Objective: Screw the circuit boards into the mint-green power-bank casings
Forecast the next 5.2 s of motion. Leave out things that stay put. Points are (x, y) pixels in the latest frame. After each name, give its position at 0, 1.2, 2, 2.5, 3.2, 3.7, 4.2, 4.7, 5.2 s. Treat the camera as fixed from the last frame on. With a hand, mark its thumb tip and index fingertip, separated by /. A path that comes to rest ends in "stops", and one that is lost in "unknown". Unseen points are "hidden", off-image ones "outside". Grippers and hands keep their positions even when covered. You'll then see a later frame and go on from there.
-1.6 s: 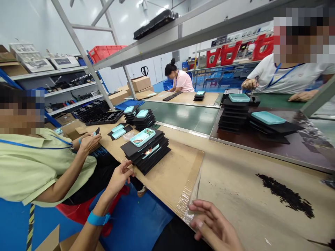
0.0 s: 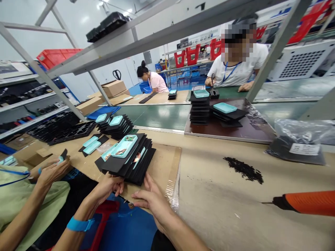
mint-green casing on black pad: (125, 146) (153, 148) (153, 148) (153, 148) (151, 148) (222, 201) (226, 204) stops
stack of black pads and mint-green casings: (131, 162) (159, 165) stops
left hand: (127, 179)/(121, 188) (106, 151)/(106, 156) (125, 152)/(124, 157) (128, 168)/(128, 163) (141, 158)/(140, 146) (223, 211)/(216, 193) (225, 172)/(228, 172) (236, 165)/(239, 168) (237, 166)/(241, 170)
right hand: (133, 195)/(145, 170) (187, 189)/(191, 174) (188, 193)/(190, 178) (180, 194)/(181, 183) (159, 163)/(162, 166) (234, 217)/(242, 229) (271, 221)/(270, 234) (270, 227)/(266, 236) (278, 229)/(270, 230)

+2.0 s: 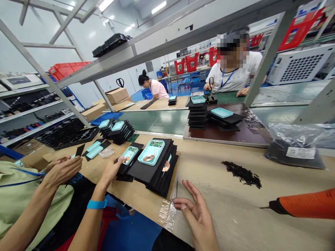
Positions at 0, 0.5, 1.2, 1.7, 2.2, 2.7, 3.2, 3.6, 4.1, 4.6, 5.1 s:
orange electric screwdriver: (308, 205) (308, 205) (308, 205) (308, 205) (308, 205) (308, 205) (308, 205) outside outside outside outside
mint-green casing on black pad: (151, 152) (151, 152) (149, 152) (218, 205) (224, 208) stops
left hand: (126, 156)/(125, 161) (127, 171)/(127, 167) (139, 161)/(139, 150) (218, 214)/(213, 197) (222, 176)/(225, 176) (234, 169)/(238, 172) (235, 170)/(240, 175) (234, 170)/(238, 175) (228, 170)/(221, 180) (231, 170)/(225, 183) (232, 171)/(226, 183)
right hand: (184, 197)/(187, 182) (177, 198)/(179, 186) (155, 166)/(159, 169) (229, 221)/(237, 233) (267, 226)/(267, 239) (266, 232)/(264, 242) (275, 234)/(267, 236) (295, 208)/(333, 203) outside (331, 142)/(330, 148) (328, 144)/(329, 150)

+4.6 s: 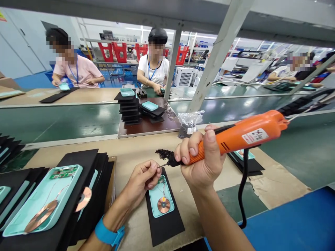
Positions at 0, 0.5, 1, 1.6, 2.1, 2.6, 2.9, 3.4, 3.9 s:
orange electric screwdriver: (228, 139) (228, 141) (228, 143) (189, 141) (183, 139) (182, 140) (181, 139) (178, 141) (220, 136)
left hand: (160, 162)/(158, 175) (161, 163)/(159, 175) (161, 164)/(158, 177) (157, 180)/(157, 176) (156, 180)/(158, 178) (156, 181)/(158, 178) (155, 181)/(157, 178) (154, 181)/(157, 176) (156, 177)/(153, 164)
right hand: (209, 128)/(207, 130) (208, 129)/(207, 132) (202, 134)/(203, 136) (162, 147)/(169, 146) (161, 145)/(168, 146) (160, 147)/(166, 150) (156, 151)/(166, 151) (152, 153)/(163, 154) (191, 137)/(196, 133)

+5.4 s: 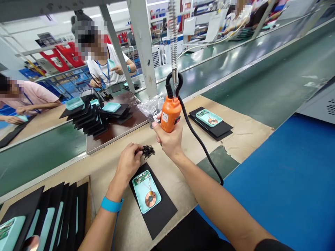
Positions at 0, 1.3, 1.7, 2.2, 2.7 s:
orange electric screwdriver: hidden (170, 120) (176, 114) (158, 121) (160, 121)
left hand: (140, 151)/(144, 150) (141, 151)/(142, 152) (131, 161)/(132, 172) stops

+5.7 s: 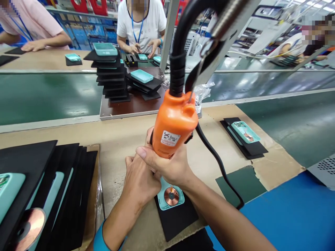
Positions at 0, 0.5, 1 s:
orange electric screwdriver: (173, 125) (232, 122) (229, 139)
right hand: (128, 156)/(152, 154) (178, 137)/(182, 122) (200, 161)/(218, 146)

